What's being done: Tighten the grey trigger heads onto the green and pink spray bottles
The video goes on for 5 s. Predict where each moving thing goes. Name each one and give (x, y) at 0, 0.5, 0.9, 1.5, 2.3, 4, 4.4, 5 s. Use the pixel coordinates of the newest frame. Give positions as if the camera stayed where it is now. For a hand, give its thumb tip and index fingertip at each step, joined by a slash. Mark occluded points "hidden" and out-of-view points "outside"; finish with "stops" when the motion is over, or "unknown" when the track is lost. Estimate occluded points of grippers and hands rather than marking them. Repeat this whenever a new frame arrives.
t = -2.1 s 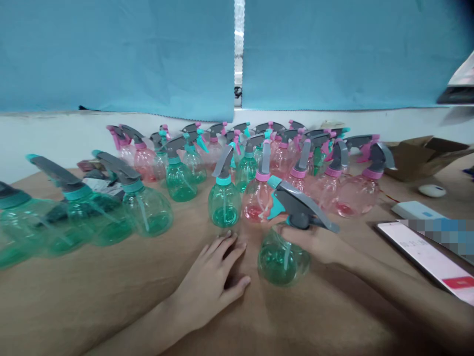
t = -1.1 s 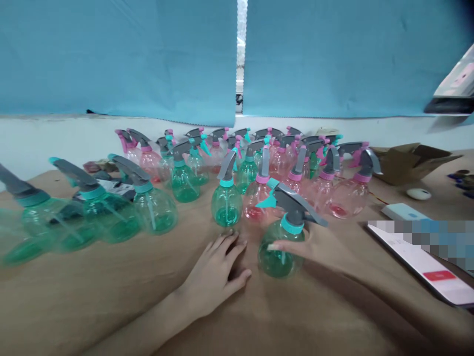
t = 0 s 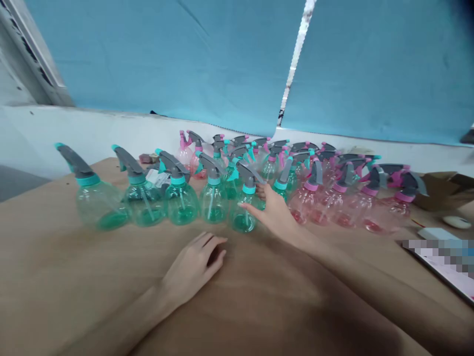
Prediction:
green spray bottle with grey trigger: (247, 203) (245, 195) (245, 188) stops
green spray bottle with grey trigger: (280, 194) (280, 194) (280, 194) (275, 194) (321, 245) (352, 227) (351, 226) (345, 231)
left hand: (221, 251)/(226, 245) (222, 251)/(228, 246) (224, 251)/(228, 247) (227, 253)/(231, 247) (319, 280)/(307, 234) (303, 260)/(301, 235) (304, 258)/(301, 235) (304, 255)/(302, 236)
right hand: (242, 206)/(253, 187) (241, 195)/(250, 179) (258, 205)/(263, 186) (268, 194)/(281, 188) (346, 269)/(321, 229) (346, 218)/(340, 206) (341, 214)/(334, 202) (330, 214)/(334, 214)

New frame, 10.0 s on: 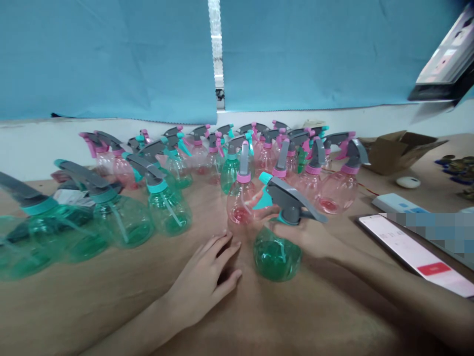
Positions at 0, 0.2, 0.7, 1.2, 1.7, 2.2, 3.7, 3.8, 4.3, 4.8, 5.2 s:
right hand: (272, 226)/(264, 218) (269, 224)/(266, 226) (267, 223)/(269, 225) (269, 224)/(270, 227) (268, 224)/(267, 227) (273, 226)/(267, 219) (267, 221)/(265, 218) (266, 222)/(265, 218) (266, 223)/(266, 221) (267, 221)/(264, 224) (269, 224)/(267, 218)

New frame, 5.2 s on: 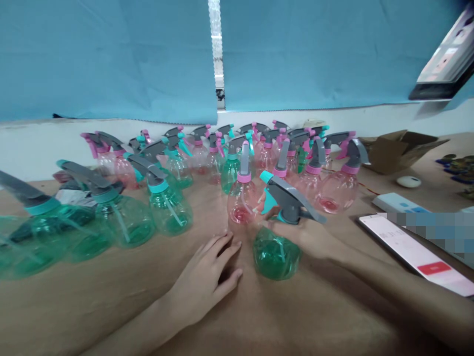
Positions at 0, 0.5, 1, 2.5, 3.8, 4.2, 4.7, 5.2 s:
green spray bottle with grey trigger: (280, 236) (279, 236) (279, 237) (206, 206) (206, 195) stops
left hand: (239, 271)/(242, 244) (239, 271)/(242, 245) (239, 270)/(241, 245) (199, 289)/(210, 270) (199, 286)/(210, 268) (199, 286)/(210, 269) (198, 286)/(209, 267) (195, 282)/(207, 268)

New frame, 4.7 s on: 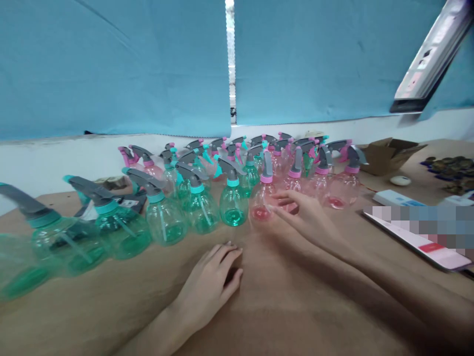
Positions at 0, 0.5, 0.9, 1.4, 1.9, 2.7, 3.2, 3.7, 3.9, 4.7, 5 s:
pink spray bottle with grey trigger: (264, 193) (264, 191) (271, 206) (310, 235) (324, 231) (301, 215) (303, 213) (300, 215) stops
left hand: (238, 270)/(244, 254) (236, 265)/(244, 255) (249, 255)/(251, 238) (310, 270)/(294, 224) (328, 270)/(307, 223) (272, 254)/(266, 229) stops
right hand: (274, 208)/(271, 200) (257, 192)/(264, 178) (269, 212)/(267, 195) (322, 243)/(306, 207) (314, 214)/(305, 192) (290, 203)/(276, 188) (296, 202)/(297, 197) (287, 202)/(280, 195) (285, 200)/(279, 193) (289, 207)/(287, 202) (289, 207)/(283, 200)

